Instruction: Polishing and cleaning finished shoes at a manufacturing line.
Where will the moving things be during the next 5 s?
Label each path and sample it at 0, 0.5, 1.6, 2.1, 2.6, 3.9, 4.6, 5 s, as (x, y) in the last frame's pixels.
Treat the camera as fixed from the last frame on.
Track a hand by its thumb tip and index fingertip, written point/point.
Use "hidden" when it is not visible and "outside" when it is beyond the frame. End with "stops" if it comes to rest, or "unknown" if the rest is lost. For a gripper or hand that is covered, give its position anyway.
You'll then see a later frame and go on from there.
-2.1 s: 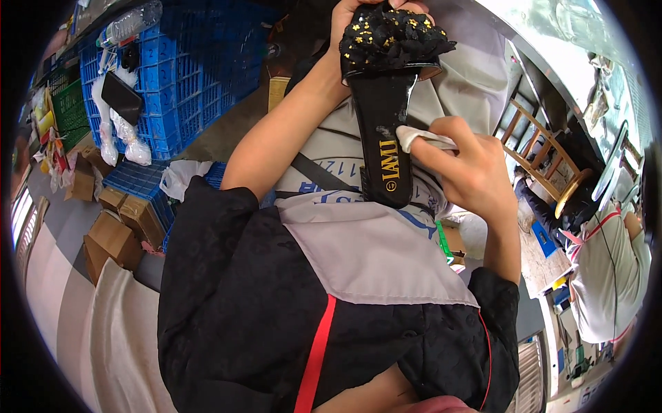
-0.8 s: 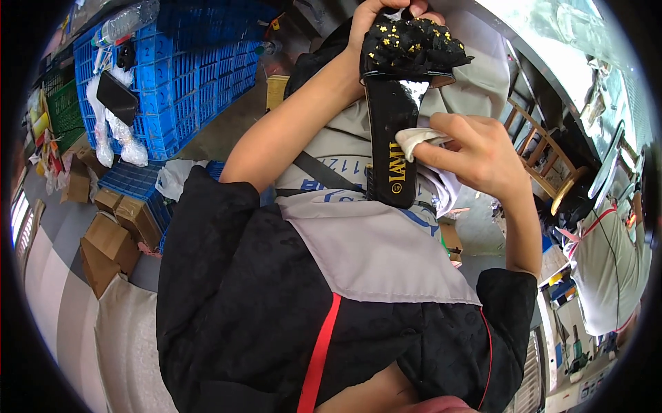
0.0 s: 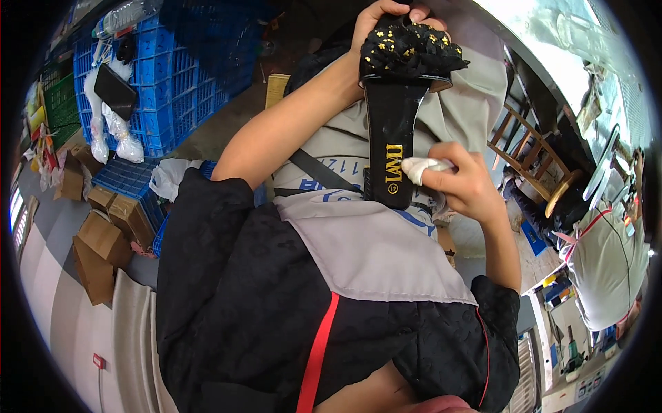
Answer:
black sandal with gold-flecked flower strap: (394, 106) (395, 111) (396, 111) (396, 112) (422, 97) outside outside outside
stained white wiping cloth: (422, 168) (419, 138) (422, 119) (495, 178) hidden (606, 92) (533, 108) (479, 131)
left hand: (401, 4)/(409, 19) (406, 9)/(413, 25) (409, 9)/(417, 25) outside/(458, 8) outside (473, 11)/outside (544, 82)/(551, 80) (519, 77)/(505, 79)
right hand: (438, 169)/(413, 161) (435, 165)/(417, 151) (440, 149)/(419, 131) (508, 186)/(510, 180) unknown

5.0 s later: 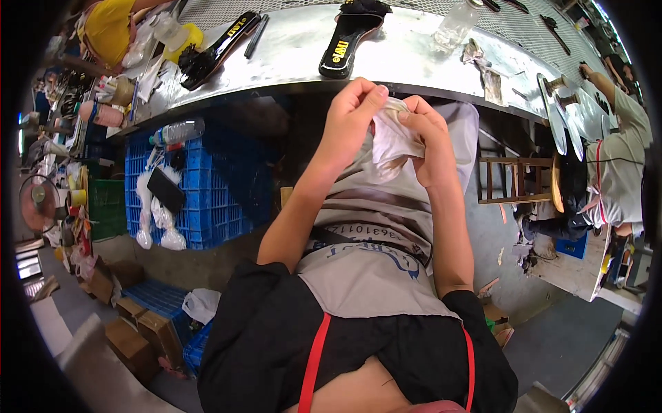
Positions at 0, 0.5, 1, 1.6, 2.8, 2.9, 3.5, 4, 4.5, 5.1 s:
black sandal with gold-flecked flower strap: (350, 33) (350, 33) (349, 26) (349, 30) (349, 29) (353, 27) (371, 58) (374, 58) (374, 61) (377, 62)
stained white wiping cloth: (393, 136) (400, 112) (360, 46) (363, 50) (397, 46) (389, 53) (385, 63) (381, 51) (382, 42) (386, 48)
left hand: (386, 92)/(386, 101) (394, 95)/(391, 94) (358, 68)/(328, 33) (354, 73)/(333, 38) (361, 62)/(331, 32) (369, 63)/(340, 36) outside stops
right hand: (405, 117)/(398, 117) (401, 87)/(390, 86) (380, 64)/(362, 44) (376, 59)/(351, 42) (412, 62)/(393, 45) (404, 70)/(389, 51) (398, 89)/(386, 61) (392, 71)/(381, 46) (396, 68)/(382, 44) (402, 65)/(386, 42)

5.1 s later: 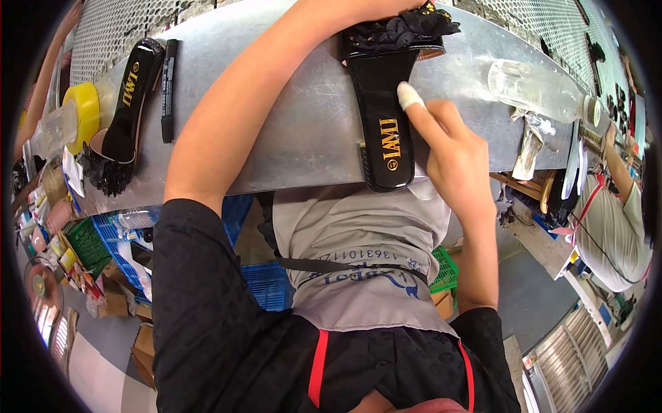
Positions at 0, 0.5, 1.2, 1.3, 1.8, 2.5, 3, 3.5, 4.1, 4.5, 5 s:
black sandal with gold-flecked flower strap: (383, 89) (384, 91) (387, 85) (370, 84) (367, 74) (378, 83) (382, 84) (385, 77) stops
stained white wiping cloth: (409, 96) (395, 83) (490, 139) (541, 158) (590, 108) (533, 151) (532, 187) (380, 89) (363, 99) (373, 120) (394, 97)
clear plastic bottle with white cap: (540, 91) (540, 91) (540, 91) (540, 91) (539, 92) (556, 92) (539, 102) stops
right hand: (429, 132)/(412, 92) (408, 129)/(390, 99) (486, 152)/(475, 123) (559, 186)/(555, 161) (577, 104)/(594, 108) (597, 130)/(591, 129) (570, 145)/(585, 129) (413, 119)/(391, 90) (398, 127)/(373, 105) (410, 142)/(387, 120) (427, 124)/(406, 100)

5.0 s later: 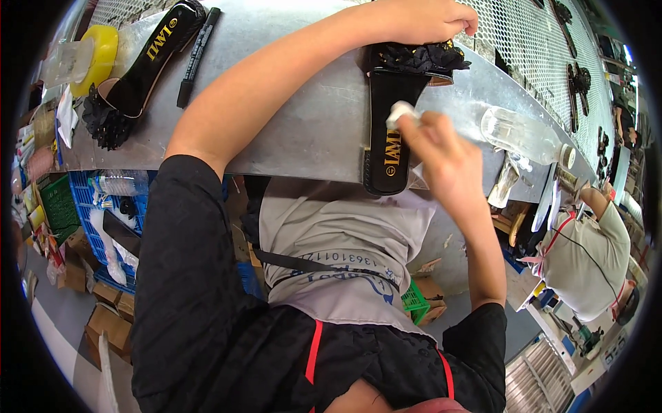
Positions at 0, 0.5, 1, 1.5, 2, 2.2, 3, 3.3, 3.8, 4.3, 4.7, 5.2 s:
black sandal with gold-flecked flower strap: (393, 99) (396, 105) (394, 103) (394, 102) (390, 106) (398, 97) (392, 105) (392, 102) (395, 102) (394, 102) (407, 120) (407, 120)
stained white wiping cloth: (401, 114) (412, 130) (405, 130) (391, 131) (408, 92) (381, 111) (405, 96) (415, 95) (404, 140) (401, 192) (389, 270) (356, 254)
left hand: (463, 24)/(467, 27) (463, 24)/(464, 26) (461, 22)/(465, 26) (467, 23)/(466, 27) (465, 24)/(466, 27) (465, 22)/(467, 26) (467, 22)/(466, 26) (465, 22)/(465, 27) (466, 21)/(464, 26) (462, 21)/(463, 25) (488, 136)/(486, 120) (350, 245)/(348, 241)
right hand: (425, 142)/(412, 117) (430, 147)/(413, 125) (424, 171)/(409, 145) (413, 165)/(400, 141) (417, 132)/(411, 106) (407, 135)/(393, 109) (419, 132)/(409, 106) (421, 133)/(408, 109) (421, 161)/(404, 143) (417, 219)/(402, 198) (397, 275)/(396, 263) (356, 271)/(354, 259)

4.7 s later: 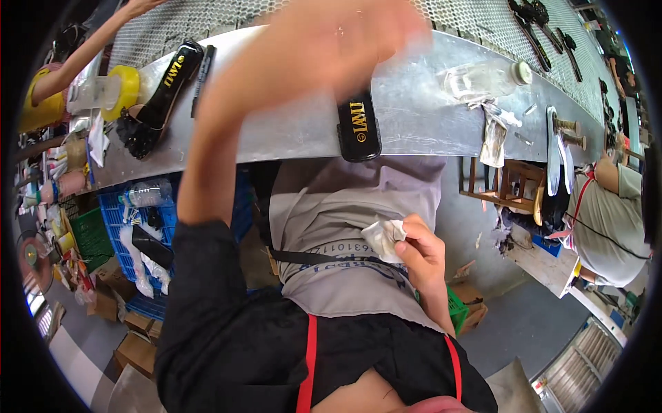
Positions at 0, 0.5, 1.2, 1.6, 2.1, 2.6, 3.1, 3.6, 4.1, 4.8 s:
black sandal with gold-flecked flower strap: (356, 101) (356, 101) (356, 101) (356, 101) (356, 101) (356, 101) (356, 101) (352, 82) (319, 96) (314, 118)
stained white wiping cloth: (385, 237) (347, 223) (361, 227) (386, 207) (400, 191) (406, 154) (424, 156) (404, 132) (346, 99) (270, 54)
left hand: (387, 58)/(393, 53) (337, 211)/(338, 211) (358, 173)/(357, 178) (390, 148)/(392, 155) (398, 155)/(401, 155) (394, 165)/(400, 146) (417, 182)/(419, 158) (372, 153)/(333, 100) (307, 150)/(266, 100) (312, 143)/(265, 96)
right hand: (395, 243)/(390, 229) (351, 241)/(348, 230) (387, 224)/(376, 213) (413, 206)/(386, 186) (424, 164)/(403, 159) (403, 156)/(404, 136) (416, 158)/(424, 140) (403, 135)/(400, 119) (351, 101)/(341, 85) (290, 71)/(274, 56)

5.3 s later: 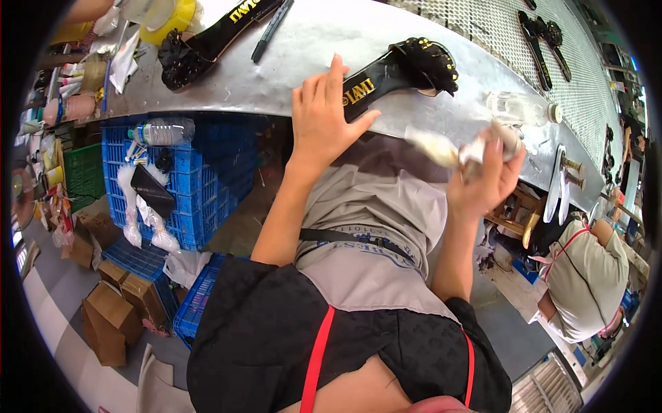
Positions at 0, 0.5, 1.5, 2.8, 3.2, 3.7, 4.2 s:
stained white wiping cloth: (468, 151) (566, 122) (489, 166) (477, 177) (395, 108) (387, 91) (407, 85)
clear plastic bottle with white cap: (522, 108) (522, 108) (444, 176) (518, 125) (513, 126) stops
left hand: (369, 111)/(338, 54) (512, 122)/(515, 80) (471, 189)/(456, 167) (509, 142)/(514, 101) (352, 121)/(335, 70) (354, 121)/(336, 65) (355, 120)/(339, 66)
right hand: (493, 141)/(495, 127) (561, 131)/(563, 120) (489, 168)/(486, 152) (483, 170)/(483, 156) (404, 127)/(398, 116) (396, 110)/(392, 98) (400, 112)/(397, 96)

